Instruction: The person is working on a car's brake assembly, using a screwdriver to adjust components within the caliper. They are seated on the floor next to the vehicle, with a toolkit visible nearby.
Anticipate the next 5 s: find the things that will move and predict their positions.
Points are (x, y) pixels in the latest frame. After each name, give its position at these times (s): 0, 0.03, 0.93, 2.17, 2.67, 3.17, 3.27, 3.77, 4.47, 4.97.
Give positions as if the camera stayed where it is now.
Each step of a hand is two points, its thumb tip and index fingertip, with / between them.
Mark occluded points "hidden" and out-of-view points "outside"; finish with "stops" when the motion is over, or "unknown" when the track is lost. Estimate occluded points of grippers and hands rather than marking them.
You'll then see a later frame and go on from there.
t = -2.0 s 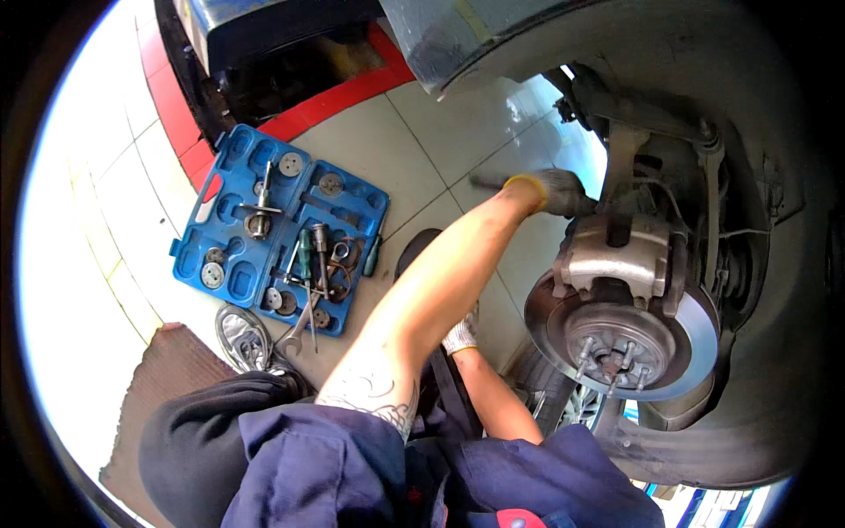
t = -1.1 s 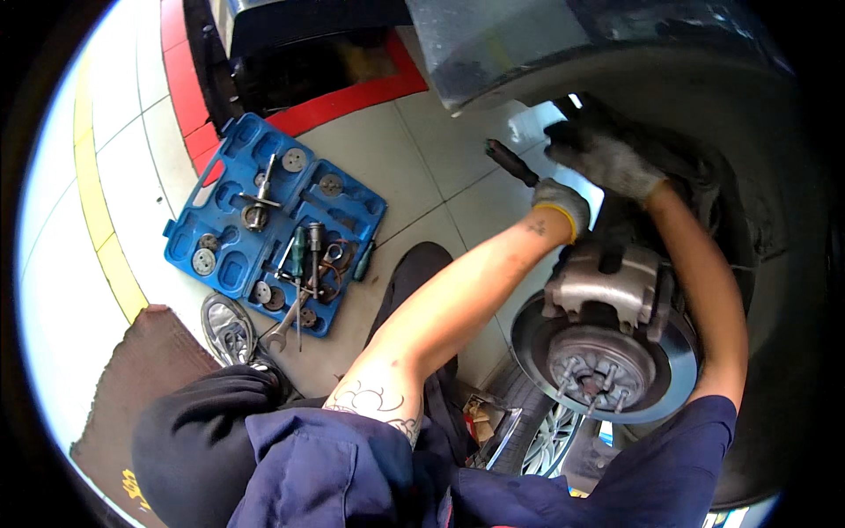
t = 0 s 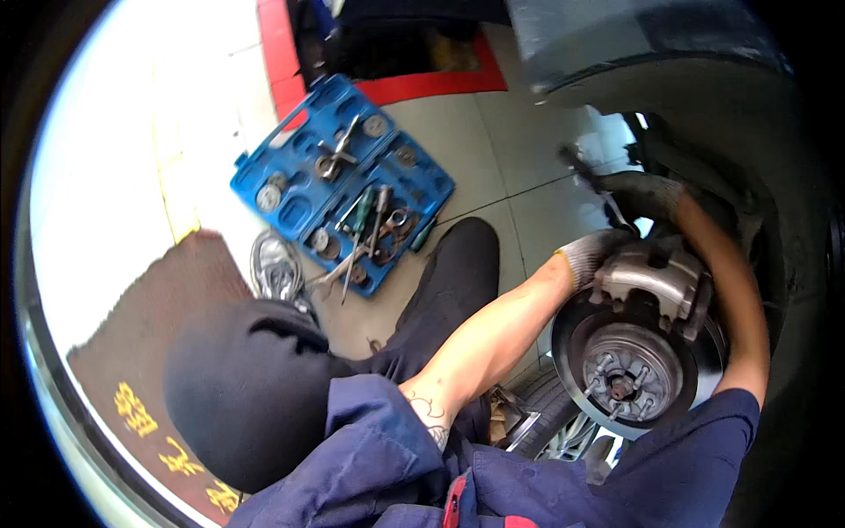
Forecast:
ratchet wrench with dark handle: (598, 189) (612, 187) (599, 191) (601, 194) (605, 189) (624, 179) (641, 180) (638, 178) (616, 189) (666, 184)
left hand: (630, 244)/(642, 242) (631, 241)/(642, 247) (647, 241)/(654, 248) (644, 239)/(649, 245) (644, 236)/(648, 239) (653, 231)/(653, 228) (662, 232)/(665, 230) (657, 233)/(658, 224) (647, 230)/(651, 228) (655, 227)/(655, 224)
right hand: (599, 187)/(594, 196) (604, 182)/(599, 197) (649, 212)/(640, 204) (648, 211)/(638, 204) (647, 154)/(644, 140) (644, 145)/(641, 137) (660, 142)/(655, 136) (661, 146)/(666, 137) (641, 146)/(636, 138) (651, 122)/(625, 126)

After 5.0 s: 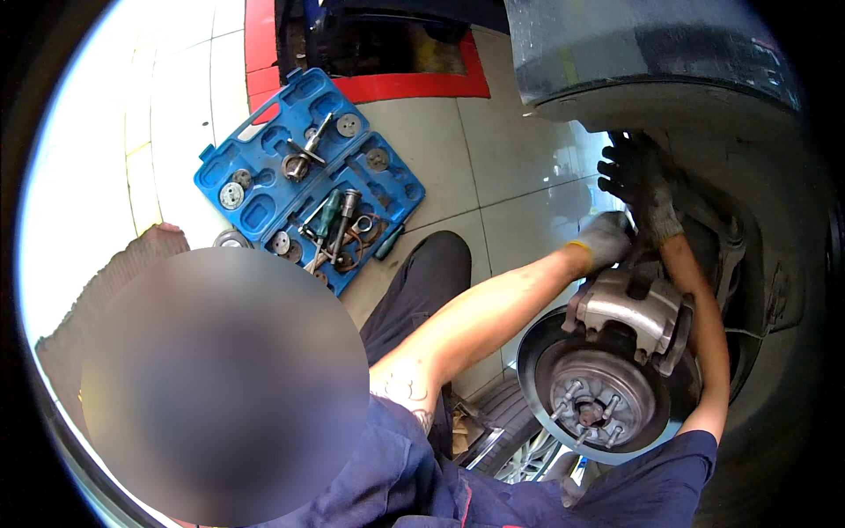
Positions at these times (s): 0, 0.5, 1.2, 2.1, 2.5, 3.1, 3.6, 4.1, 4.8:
ratchet wrench with dark handle: (642, 201) (610, 194) (609, 204) (608, 205) (608, 198) (545, 212) (570, 207) (564, 208) (606, 190)
left hand: (627, 243)/(626, 240) (596, 230)/(588, 222) (585, 343)/(581, 339) (591, 356)/(582, 353) (645, 293)/(629, 286) (572, 261)/(591, 252) (610, 258)/(618, 259) (604, 256)/(612, 251) (609, 263)/(612, 256)
right hand: (632, 137)/(604, 139) (623, 127)/(595, 130) (616, 172)/(601, 185) (599, 166)/(589, 176) (591, 172)/(581, 180) (575, 223)/(560, 203) (580, 217)/(573, 202) (619, 147)/(612, 135) (629, 145)/(623, 136)

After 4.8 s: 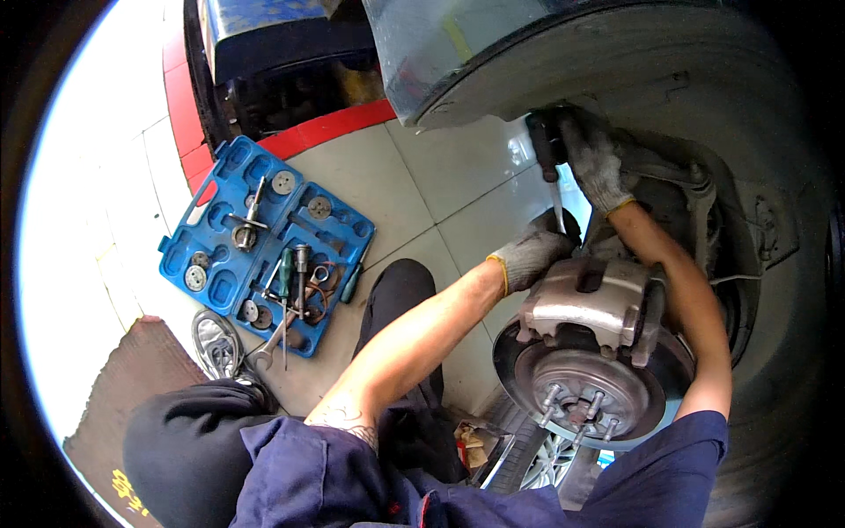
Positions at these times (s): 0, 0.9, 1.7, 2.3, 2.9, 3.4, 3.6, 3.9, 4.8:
ratchet wrench with dark handle: (551, 176) (558, 177) (503, 209) (539, 179) (495, 233) (556, 177) (571, 179) (505, 249) (520, 250)
left hand: (572, 250)/(575, 242) (573, 251)/(576, 237) (564, 246)/(563, 235) (570, 244)/(567, 230) (549, 243)/(562, 244) (573, 224)/(567, 228) (581, 222)/(570, 221) (528, 279)/(536, 265) (585, 349)/(593, 325)
right hand: (562, 121)/(556, 114) (569, 129)/(576, 118) (540, 141)/(532, 147) (556, 120)/(540, 120) (537, 146)/(527, 128) (573, 110)/(548, 120) (577, 108)/(541, 116) (539, 132)/(521, 136) (511, 151)/(506, 155)

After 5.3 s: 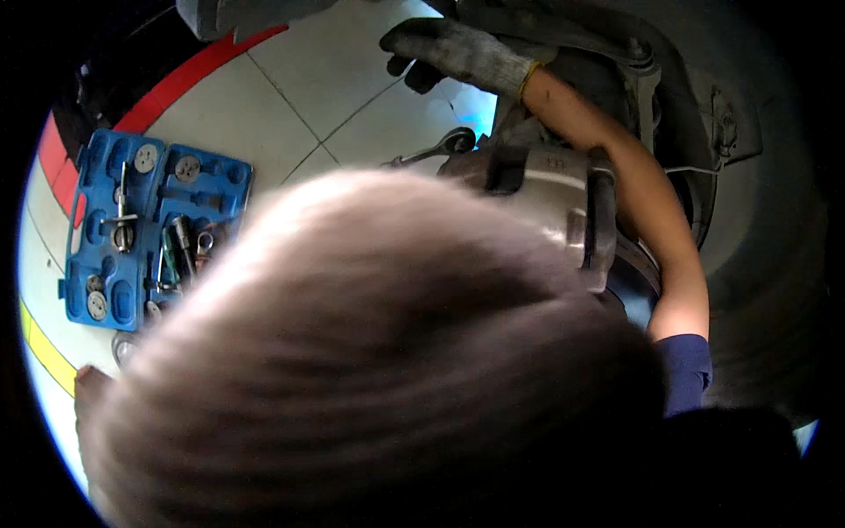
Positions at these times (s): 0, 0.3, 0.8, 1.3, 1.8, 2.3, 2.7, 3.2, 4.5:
ratchet wrench with dark handle: (407, 160) (407, 160) (420, 167) (313, 163) (335, 151) (321, 135) (352, 118) (335, 117) (389, 120)
left hand: (493, 379)/(502, 345) (486, 408)/(494, 367) (426, 195)/(418, 196) (461, 175)/(472, 166) (345, 185)/(336, 180) (316, 146)/(312, 138) (364, 149)/(369, 133) (376, 159)/(384, 133) (420, 143)/(419, 119)
right hand: (389, 45)/(387, 50) (383, 46)/(382, 50) (401, 45)/(403, 55) (386, 44)/(385, 53) (395, 50)/(394, 53) (392, 73)/(398, 80) (415, 92)/(416, 71) (423, 132)/(439, 141) (456, 148)/(469, 138)

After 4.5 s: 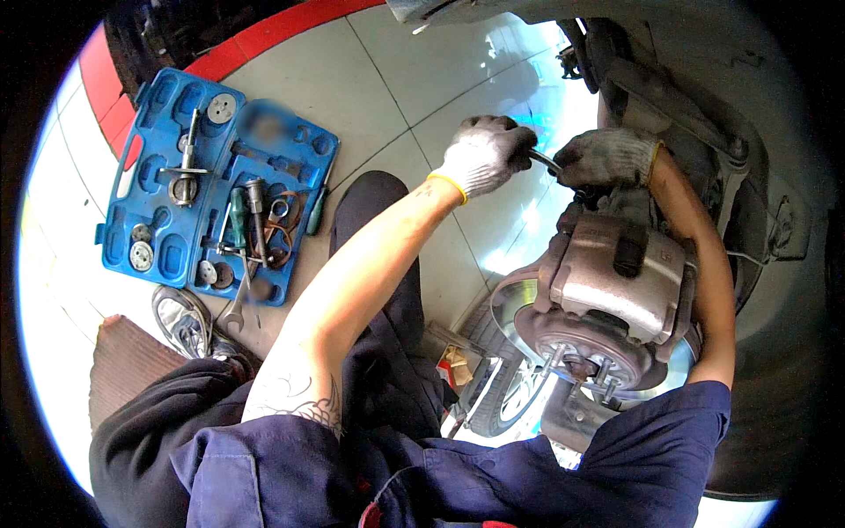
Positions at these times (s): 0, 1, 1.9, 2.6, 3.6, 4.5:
ratchet wrench with dark handle: (531, 153) (516, 176) (545, 134) (533, 141) (587, 119) (536, 141)
left hand: (522, 161)/(526, 137) (483, 163)/(465, 170) (579, 194)/(596, 192) (582, 181)/(592, 188) (586, 183)/(596, 191) (592, 187)/(597, 187)
right hand: (560, 179)/(569, 169) (554, 189)/(578, 186) (555, 130)/(535, 134) (534, 139)/(520, 118) (579, 69)/(545, 73) (558, 74)/(548, 68)

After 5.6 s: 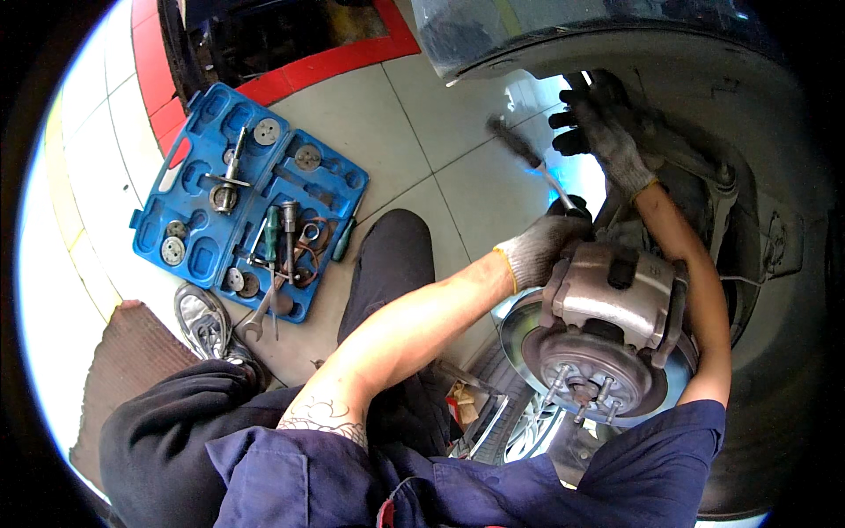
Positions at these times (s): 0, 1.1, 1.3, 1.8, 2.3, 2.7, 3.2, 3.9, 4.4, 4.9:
ratchet wrench with dark handle: (540, 166) (528, 193) (546, 163) (559, 149) (600, 156) (549, 158) (575, 153) (528, 196) (531, 180) (598, 156)
right hand: (583, 97)/(565, 102) (595, 92)/(569, 103) (588, 91)/(562, 103) (598, 95)/(576, 104) (606, 88)/(580, 99) (588, 97)/(567, 103) (593, 97)/(572, 103) (584, 102)/(568, 106) (573, 101)/(564, 103) (602, 91)/(575, 92)

